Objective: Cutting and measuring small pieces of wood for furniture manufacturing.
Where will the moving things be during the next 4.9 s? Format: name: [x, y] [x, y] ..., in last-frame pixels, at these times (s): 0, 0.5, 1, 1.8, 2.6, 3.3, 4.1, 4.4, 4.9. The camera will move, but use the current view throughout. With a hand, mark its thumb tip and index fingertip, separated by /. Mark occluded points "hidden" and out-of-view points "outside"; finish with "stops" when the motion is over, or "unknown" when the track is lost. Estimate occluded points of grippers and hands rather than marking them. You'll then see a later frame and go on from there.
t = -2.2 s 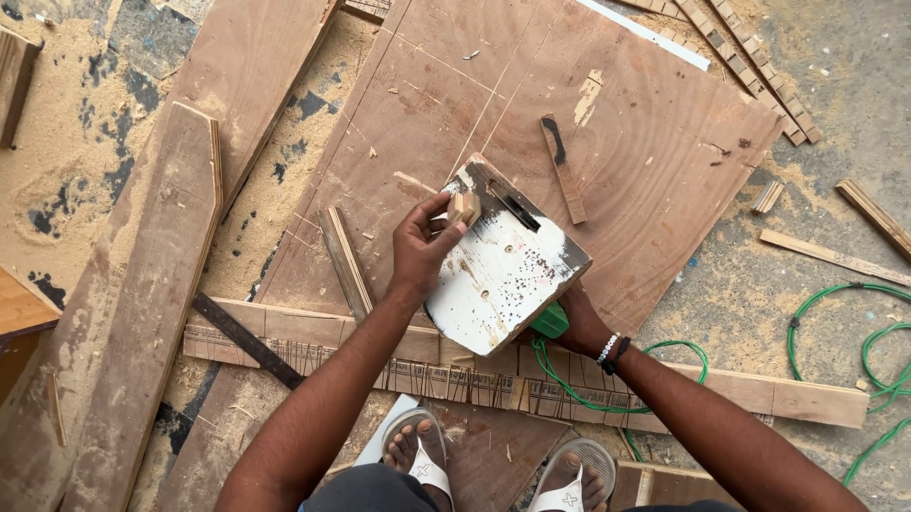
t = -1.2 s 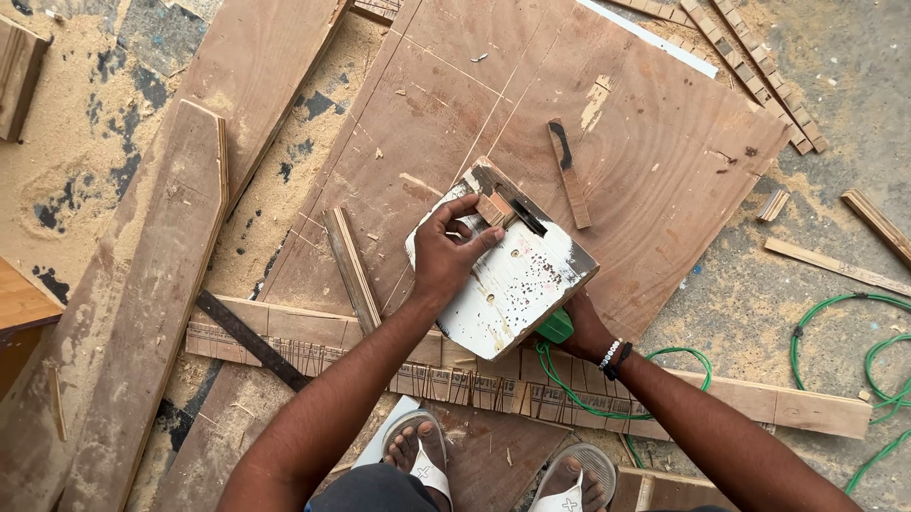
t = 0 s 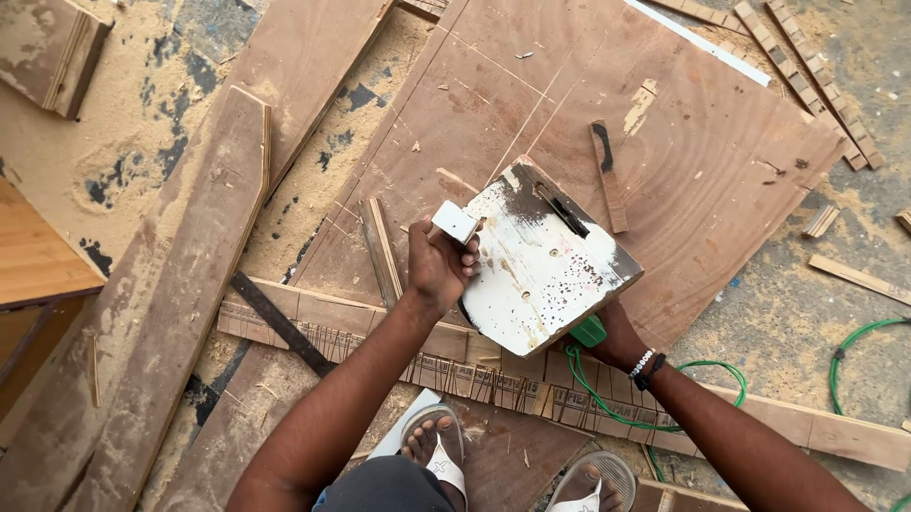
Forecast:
small plywood block with a white face: [455, 222] [450, 218] [474, 227] [481, 221] [484, 214] [497, 182] [479, 166] [474, 184] [495, 196]
left hand: [425, 213]/[476, 226] [463, 221]/[442, 217] [478, 242]/[470, 213] [494, 241]/[468, 206] [485, 226]/[477, 203] [502, 202]/[486, 198] [480, 161]/[465, 173] [474, 180]/[443, 179] [488, 210]/[482, 186]
right hand: [562, 345]/[573, 293] [568, 338]/[574, 297] [571, 339]/[581, 294] [567, 345]/[576, 297] [569, 347]/[577, 301] [563, 347]/[570, 301] [569, 353]/[576, 302] [573, 354]/[575, 312] [570, 351]/[573, 309]

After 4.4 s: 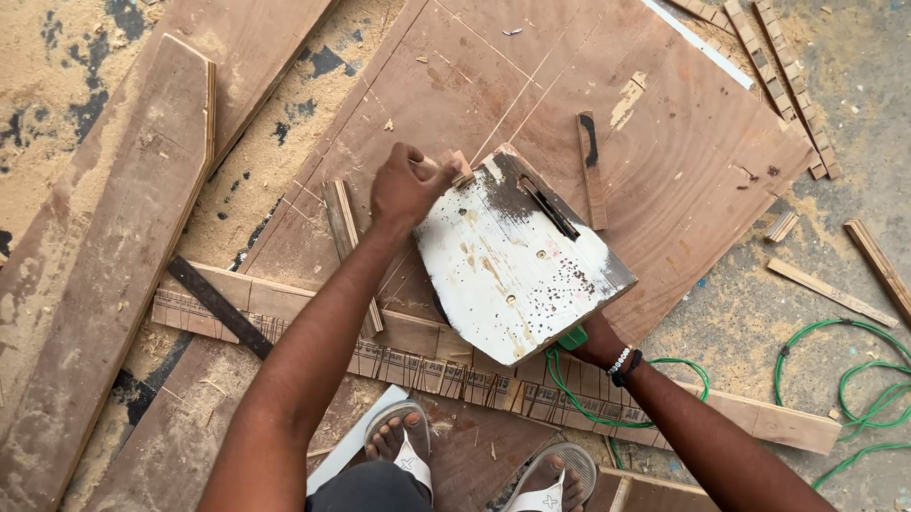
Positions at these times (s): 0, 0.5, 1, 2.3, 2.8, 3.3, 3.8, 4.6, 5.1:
small plywood block with a white face: [455, 169] [478, 184] [499, 192] [309, 210] [332, 208] [357, 210] [370, 275] [361, 307] [381, 311]
long plywood batten with a white face: [349, 247] [349, 247] [349, 247] [349, 247] [368, 256] [378, 277] [360, 308] [353, 325] [339, 339]
green circular saw with a white base plate: [520, 259] [520, 260] [524, 260] [496, 250] stops
left hand: [457, 166]/[421, 163] [471, 198]/[464, 172] [491, 201]/[488, 178] [308, 217]/[304, 225] [334, 217]/[328, 219] [354, 224]/[346, 223] [364, 283]/[351, 270] [361, 321]/[346, 306] [377, 329]/[361, 309]
right hand: [547, 346]/[550, 303] [544, 343]/[548, 300] [544, 343]/[550, 296] [582, 368]/[595, 342] [379, 388]/[385, 337] [359, 349]/[382, 318] [392, 309]/[410, 302] [395, 308]/[419, 280] [391, 326]/[403, 298]

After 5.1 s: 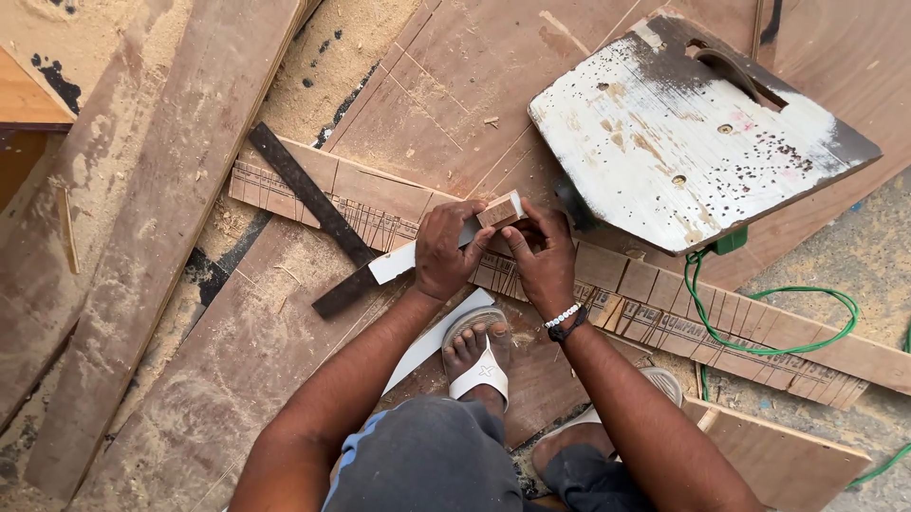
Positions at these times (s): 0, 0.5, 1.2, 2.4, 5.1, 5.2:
long plywood batten with a white face: [446, 239] [444, 239] [442, 237] [438, 236] [602, 59] [606, 70]
left hand: [494, 229]/[479, 206] [499, 241]/[484, 200] [494, 239]/[485, 200] [492, 236]/[480, 199] [609, 97]/[587, 74] [606, 101]/[585, 76]
right hand: [506, 229]/[520, 201] [508, 228]/[521, 203] [508, 259]/[519, 229] [468, 298]/[455, 263] outside outside

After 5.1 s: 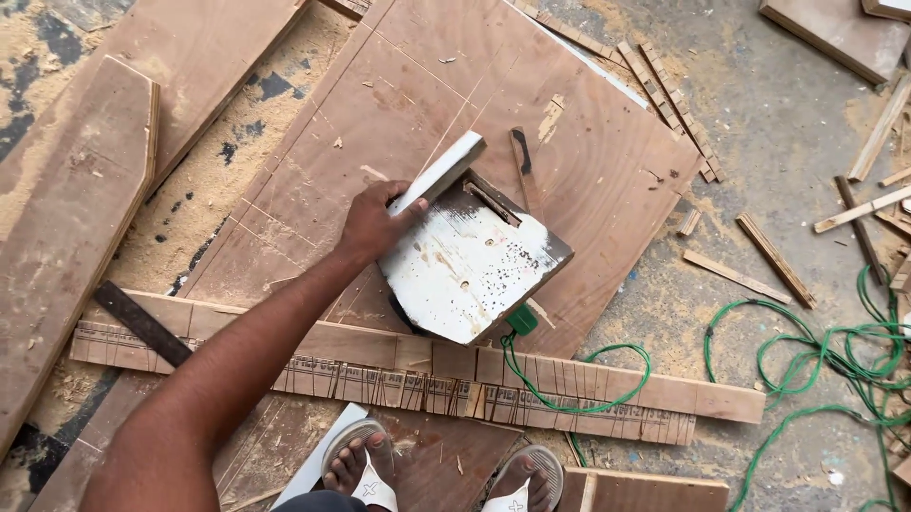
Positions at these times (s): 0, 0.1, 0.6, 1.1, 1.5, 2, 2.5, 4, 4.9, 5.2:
long plywood batten with a white face: [434, 179] [439, 185] [427, 187] [414, 180] [430, 191] [434, 195] [436, 192] [443, 201] [446, 209] [448, 214]
left hand: [427, 208]/[412, 193] [426, 211]/[411, 195] [416, 212]/[402, 198] [414, 208]/[397, 180] [421, 209]/[414, 186] [425, 217]/[416, 192] [428, 212]/[418, 189] [432, 224]/[425, 198] [433, 236]/[427, 206] [434, 242]/[427, 212]
right hand: outside/[807, 504] [740, 476]/[717, 451] [503, 337]/[513, 284] [490, 350]/[499, 295] [492, 347]/[504, 298] [496, 351]/[505, 305] [494, 351]/[500, 308] stops

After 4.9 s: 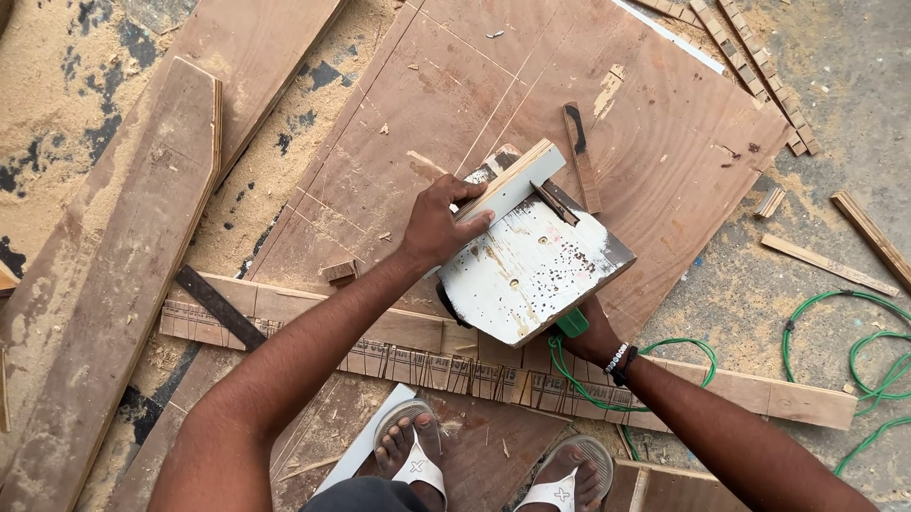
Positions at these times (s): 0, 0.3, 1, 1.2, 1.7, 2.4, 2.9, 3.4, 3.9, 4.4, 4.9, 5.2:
long plywood batten with a white face: [504, 188] [506, 193] [541, 231] [579, 280] [477, 195] [485, 177] [476, 177] [491, 177] [492, 178] [495, 180] [498, 184] [500, 186]
green circular saw with a white base plate: [530, 252] [527, 253] [521, 249] [512, 237] [525, 246] [525, 256] stops
left hand: [490, 216]/[484, 186] [492, 222]/[484, 191] [520, 265]/[512, 230] [545, 310]/[538, 269] [467, 222]/[452, 191] [468, 199]/[467, 178] [469, 205]/[457, 169] [481, 204]/[469, 171] [482, 207]/[470, 173] [483, 212]/[472, 177] stops

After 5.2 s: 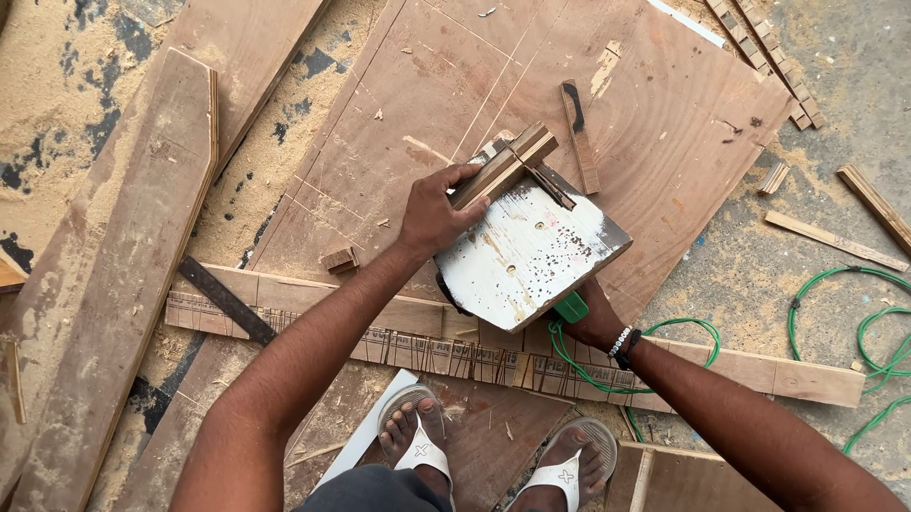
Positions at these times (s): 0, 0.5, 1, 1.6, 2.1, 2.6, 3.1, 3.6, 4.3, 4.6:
long plywood batten with a white face: [500, 171] [499, 173] [502, 176] [502, 181] [499, 206] [352, 213] [370, 205] stops
green circular saw with a white base plate: [527, 239] [527, 239] [529, 238] [530, 238] [526, 234] [508, 239] [533, 239] stops
thin white-faced plywood offcut: hidden [571, 170] [571, 170] [571, 170] [571, 170] [571, 170] [571, 170] [696, 162] [649, 180] [627, 192]
square white-faced plywood offcut: hidden hidden hidden [544, 148] [550, 92] [550, 92] [550, 92] [550, 92] [313, 153] [299, 253]
short wooden strip with a black mark: [581, 137] [581, 137] [581, 137] [581, 137] [581, 137] [581, 137] [580, 128] [610, 128] stops
left hand: [487, 202]/[476, 168] [490, 206]/[479, 169] [492, 207]/[483, 170] [496, 210]/[490, 172] [498, 227]/[493, 187] [359, 200]/[345, 179] [414, 121]/[410, 85] [520, 118]/[541, 72] [313, 158]/[309, 156] [314, 250]/[285, 240]
right hand: [547, 320]/[555, 269] [549, 320]/[553, 275] [549, 319]/[555, 274] [546, 316]/[551, 274] [541, 314]/[556, 265] [589, 255]/[587, 236] [586, 197]/[582, 174] [674, 194]/[671, 186] [682, 186]/[666, 184] [670, 180]/[663, 193]

